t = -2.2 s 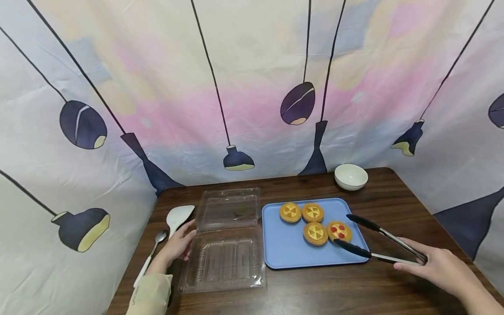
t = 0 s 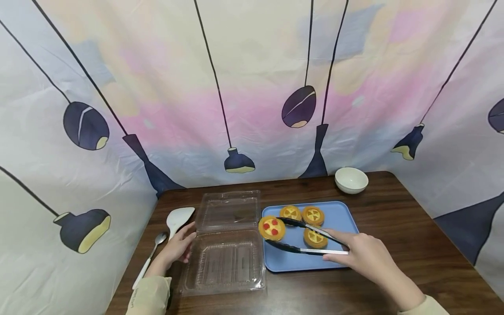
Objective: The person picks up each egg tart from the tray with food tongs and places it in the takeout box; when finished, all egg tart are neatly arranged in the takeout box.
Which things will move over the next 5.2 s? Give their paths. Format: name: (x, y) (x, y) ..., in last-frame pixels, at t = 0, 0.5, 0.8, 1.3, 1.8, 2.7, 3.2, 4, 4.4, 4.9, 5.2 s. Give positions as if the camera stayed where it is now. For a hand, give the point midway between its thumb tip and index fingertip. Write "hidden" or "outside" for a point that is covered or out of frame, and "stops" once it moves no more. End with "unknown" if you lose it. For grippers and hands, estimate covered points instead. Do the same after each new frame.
metal tongs with black tips: (305, 239) (267, 249) (252, 253) (239, 254) (237, 253) (248, 253) (278, 234) (307, 222) stops
egg tart with red topping: (272, 228) (235, 244) (222, 248) (211, 251) (210, 251) (210, 256) stops
right hand: (317, 245) (276, 253) (260, 257) (247, 257) (244, 255) (255, 257) (285, 242) (314, 230) stops

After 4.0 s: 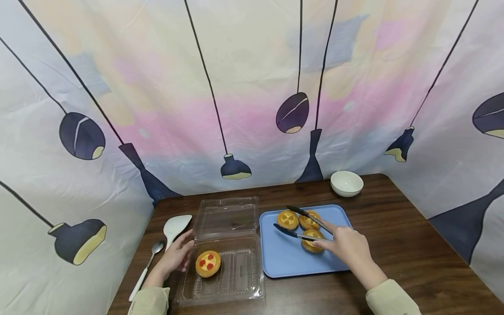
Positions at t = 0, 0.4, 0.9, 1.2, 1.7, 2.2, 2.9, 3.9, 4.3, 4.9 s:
metal tongs with black tips: (304, 226) (305, 227) (305, 226) (304, 226) (301, 226) (291, 227) (269, 243) (256, 258) (254, 259) (260, 257)
egg tart with yellow topping: (287, 220) (287, 220) (287, 220) (287, 221) (283, 220) (270, 219) (247, 237) (236, 254) stops
right hand: (312, 233) (313, 234) (312, 233) (311, 234) (308, 233) (299, 235) (279, 250) (266, 262) (263, 263) (269, 264)

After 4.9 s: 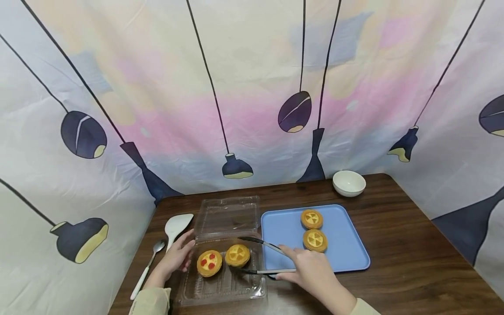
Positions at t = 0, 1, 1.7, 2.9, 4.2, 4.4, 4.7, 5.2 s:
metal tongs with black tips: (261, 257) (286, 241) (315, 228) (328, 227) (327, 226) (326, 226) (322, 223) (317, 224)
egg tart with yellow topping: (312, 220) (312, 220) (312, 220) (312, 220) (312, 218) (311, 216) (306, 213) (300, 214)
right hand: (271, 264) (294, 249) (322, 237) (335, 235) (333, 234) (332, 232) (330, 230) (325, 233)

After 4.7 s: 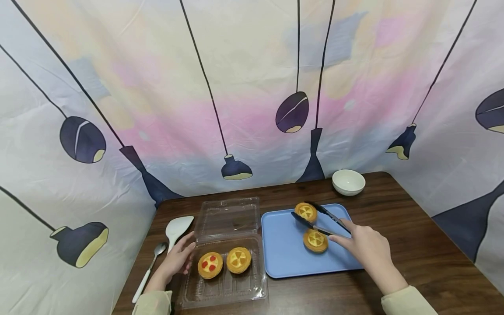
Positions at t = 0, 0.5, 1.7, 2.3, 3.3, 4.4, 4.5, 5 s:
metal tongs with black tips: (322, 222) (317, 224) (278, 238) (255, 256) (245, 277) (245, 277) (246, 275) (260, 265)
egg tart with yellow topping: (306, 213) (300, 214) (258, 230) (235, 250) (223, 274) (222, 283) stops
right hand: (329, 230) (325, 232) (285, 247) (265, 264) (251, 281) (252, 282) (254, 280) (268, 272)

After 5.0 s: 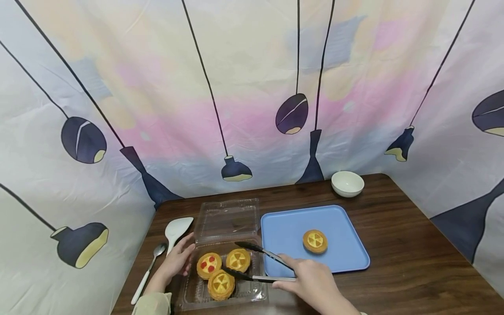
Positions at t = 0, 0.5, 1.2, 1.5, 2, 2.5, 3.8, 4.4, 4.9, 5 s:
metal tongs with black tips: (260, 265) (282, 251) (307, 249) (317, 248) (330, 250) (333, 254) (318, 253) (299, 255) (283, 262) (280, 265)
egg tart with yellow topping: (315, 242) (315, 242) (315, 242) (315, 242) (315, 242) (315, 242) (296, 240) (277, 244) (258, 252) (255, 255)
right hand: (268, 272) (289, 261) (316, 260) (327, 258) (340, 262) (346, 267) (328, 265) (309, 265) (293, 271) (290, 274)

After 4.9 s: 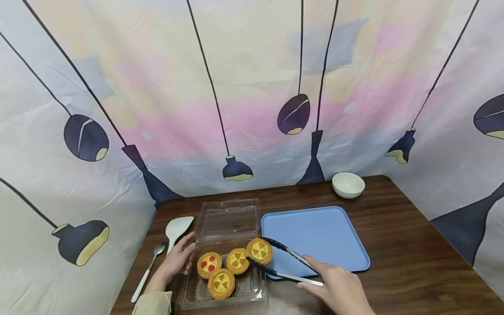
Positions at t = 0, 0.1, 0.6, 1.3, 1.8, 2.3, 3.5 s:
metal tongs with black tips: (283, 262) (281, 265) (271, 275) (268, 281) (273, 275) (300, 254) (376, 228)
egg tart with yellow topping: (259, 251) (255, 255) (246, 267) (246, 281) stops
right hand: (293, 272) (290, 274) (280, 284) (279, 288) (283, 282) (310, 263) (385, 243)

